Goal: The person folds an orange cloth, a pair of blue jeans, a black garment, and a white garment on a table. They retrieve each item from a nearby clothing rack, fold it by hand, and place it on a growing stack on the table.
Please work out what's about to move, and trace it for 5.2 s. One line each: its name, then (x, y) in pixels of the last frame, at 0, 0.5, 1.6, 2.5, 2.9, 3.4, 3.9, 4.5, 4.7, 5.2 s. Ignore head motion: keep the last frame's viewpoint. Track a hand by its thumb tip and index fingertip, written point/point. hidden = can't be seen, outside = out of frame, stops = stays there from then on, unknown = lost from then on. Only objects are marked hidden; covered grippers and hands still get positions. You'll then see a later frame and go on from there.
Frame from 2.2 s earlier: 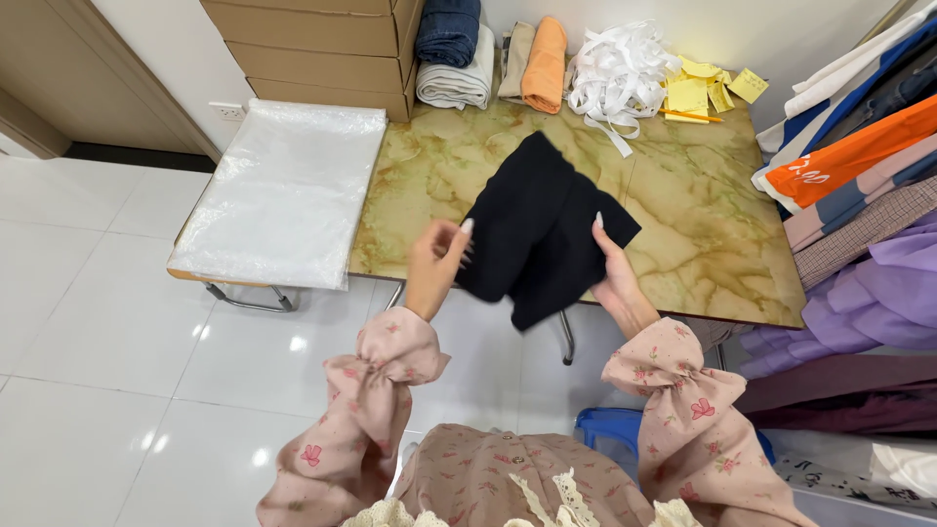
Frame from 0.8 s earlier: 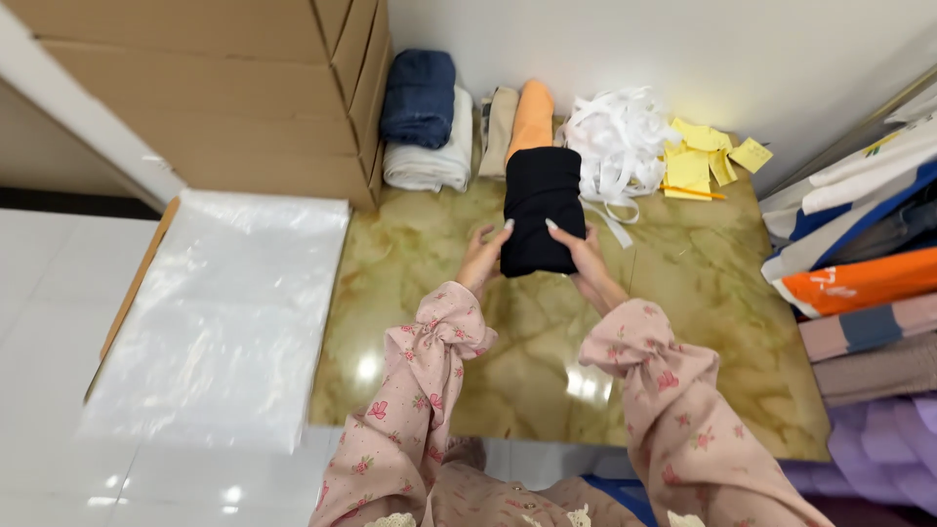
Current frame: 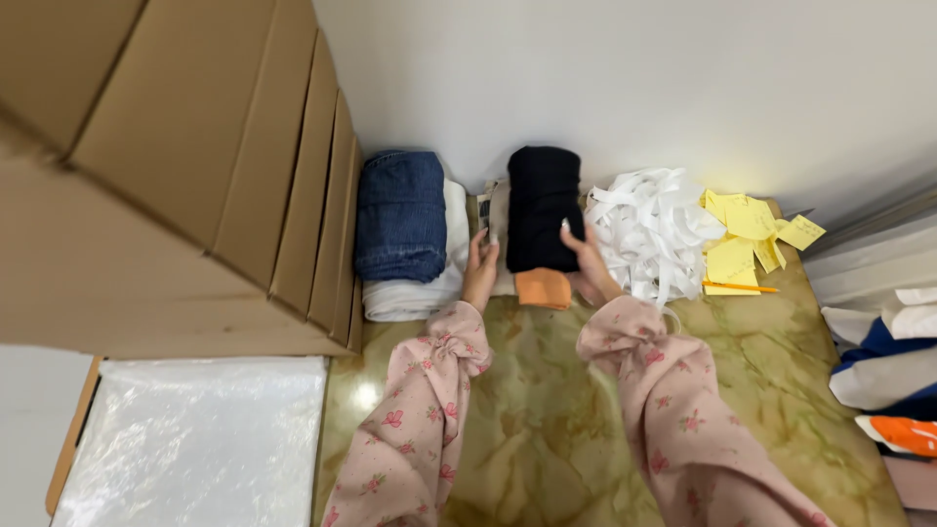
black garment: (545, 208) (523, 206) (537, 244) stops
left hand: (494, 238)/(484, 231) (535, 227)/(529, 193) (563, 336)/(574, 325) outside outside outside outside outside outside outside
right hand: (557, 213)/(563, 213) (538, 236)/(536, 200) (677, 358)/(668, 340) outside outside outside outside outside outside outside

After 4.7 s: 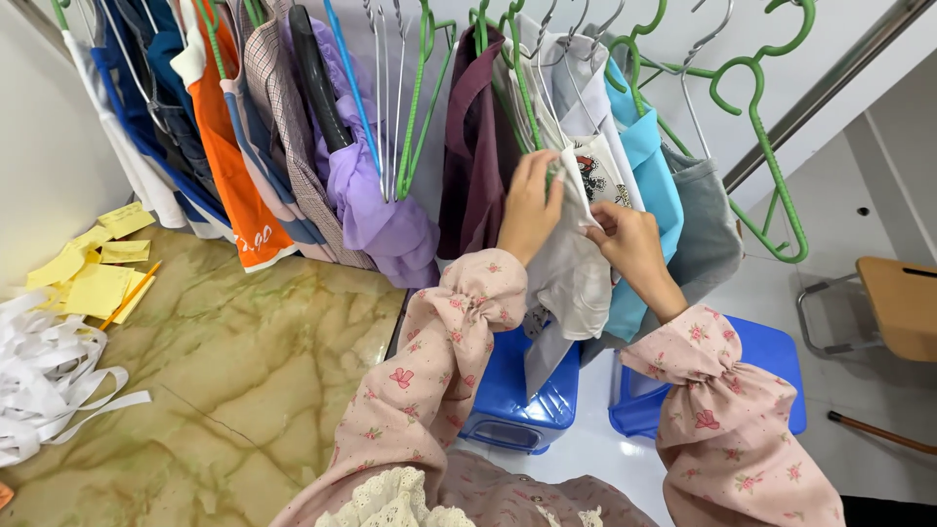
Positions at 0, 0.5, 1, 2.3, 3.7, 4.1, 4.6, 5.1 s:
white T-shirt: (568, 242) (562, 243) (533, 286) (528, 325) (386, 462) outside outside outside
green plastic hanger: (527, 95) (516, 94) (504, 115) (504, 115) (504, 115) hidden hidden hidden
left hand: (557, 178)/(560, 154) (581, 196)/(548, 197) (537, 236)/(536, 235) (526, 266)/(516, 271) (298, 500)/(270, 501) outside outside outside
right hand: (582, 232)/(586, 214) (572, 244)/(580, 233) (534, 270)/(548, 270) (525, 286)/(524, 286) (406, 359)/(401, 359) (324, 393)/(336, 384) (287, 435)/(300, 412) (252, 492)/(262, 494)

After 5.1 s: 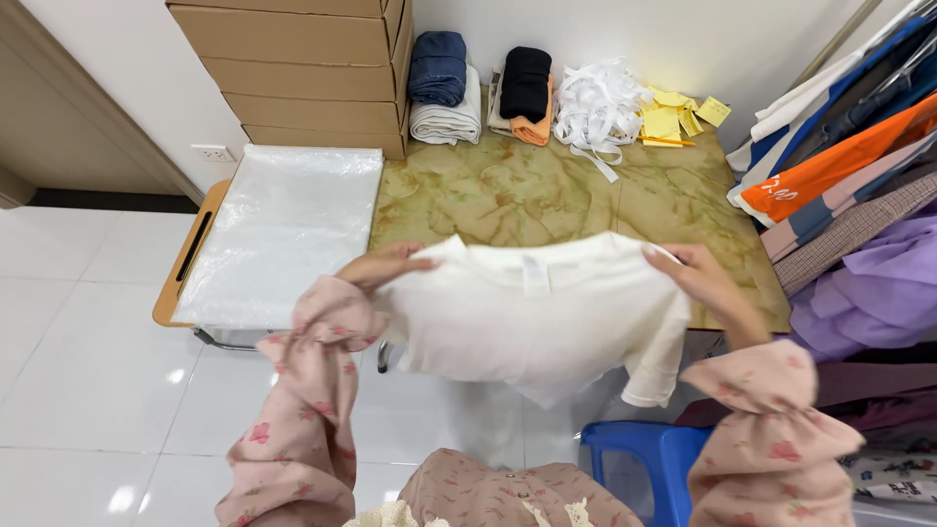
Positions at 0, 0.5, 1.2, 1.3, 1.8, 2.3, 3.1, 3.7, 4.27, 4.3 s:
white T-shirt: (534, 315) (539, 316) (577, 340) (559, 335) (534, 306) (555, 302) (562, 308) (538, 327) (539, 313) (538, 312)
left hand: (442, 262)/(435, 263) (555, 262)/(556, 258) (582, 289)/(561, 285) (580, 277)/(569, 271) (500, 258)/(491, 249) (562, 271)/(563, 275) (555, 242)/(546, 216) (511, 258)/(510, 273) (485, 252)/(487, 282) (483, 250)/(486, 282)
right hand: (647, 251)/(638, 260) (556, 267)/(540, 258) (592, 316)/(584, 260) (591, 333)/(587, 302) (594, 302)/(597, 289) (588, 263)/(572, 266) (583, 273)/(564, 267) (578, 307)/(571, 292) (588, 295)/(589, 289) (589, 299)/(590, 291)

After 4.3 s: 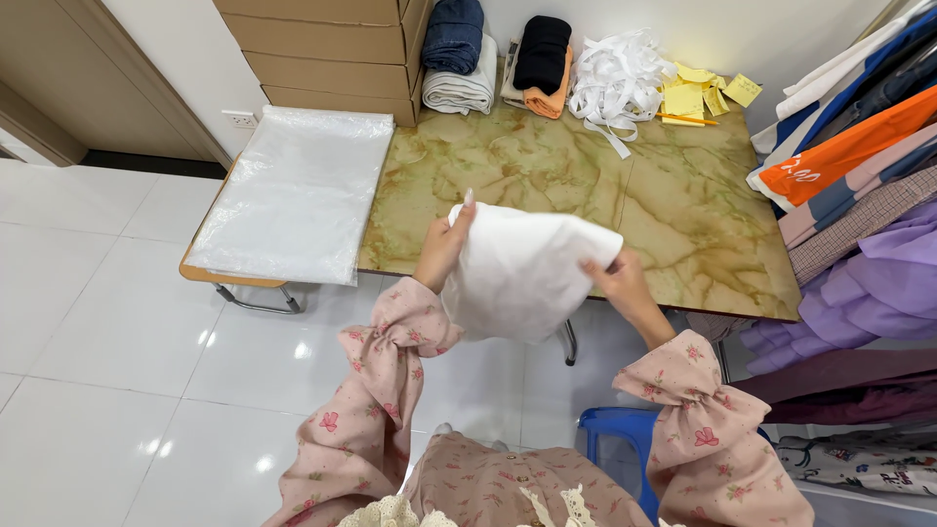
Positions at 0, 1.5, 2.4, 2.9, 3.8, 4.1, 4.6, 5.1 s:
white T-shirt: (524, 271) (537, 297) (527, 281) (527, 292) (514, 272) (512, 258) (508, 270) (525, 281)
left hand: (473, 205)/(475, 238) (492, 292)/(487, 246) (482, 223)/(490, 245) (496, 239)/(472, 216) (506, 237)/(455, 194) (499, 218)/(454, 203) (495, 260)/(471, 218) (476, 220)/(453, 229)
right hand: (575, 260)/(578, 252) (592, 263)/(594, 263) (577, 271)/(590, 233) (594, 243)/(581, 247) (611, 226)/(580, 236) (572, 244)/(566, 256) (572, 248)/(573, 260) (578, 248)/(589, 212)

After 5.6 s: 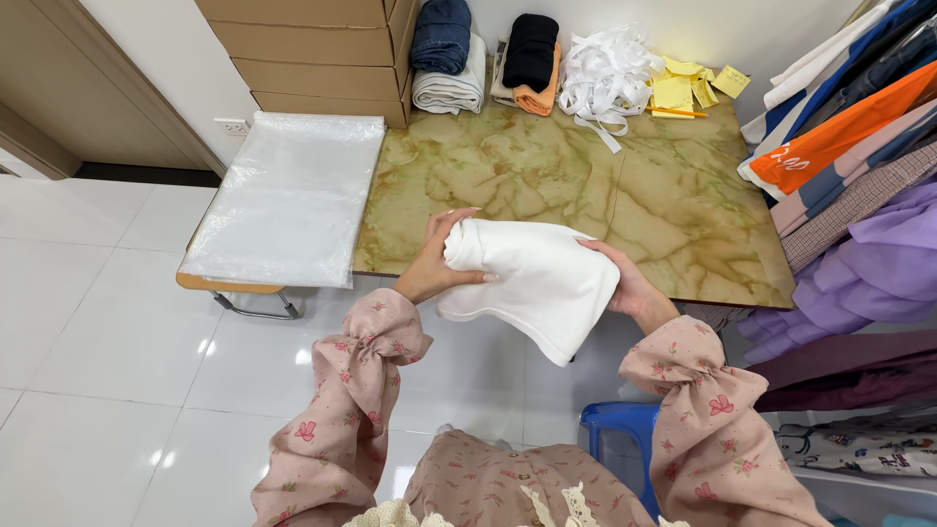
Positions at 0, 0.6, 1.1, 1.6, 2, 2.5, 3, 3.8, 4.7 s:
black garment: (530, 53) (530, 53) (530, 53) (530, 53) (530, 53) (525, 57) (527, 64) (518, 70) (522, 32)
white T-shirt: (530, 281) (523, 252) (553, 193) (517, 141) (538, 105) (561, 49) (558, 54) (556, 62) (559, 39)
left hand: (492, 281)/(477, 209) (485, 216)/(460, 220) (493, 186)/(469, 196) (505, 118)/(521, 145) (534, 106)/(526, 108) (524, 66)/(504, 74) (530, 78)/(515, 83) (509, 87)/(504, 82) (531, 93)/(536, 88)
right hand: (580, 236)/(563, 252) (559, 267)/(562, 250) (556, 235)/(592, 205) (539, 138)/(542, 138) (526, 106)/(555, 101) (563, 53)/(577, 57) (558, 63)/(570, 67) (560, 84)/(564, 59) (580, 86)/(580, 71)

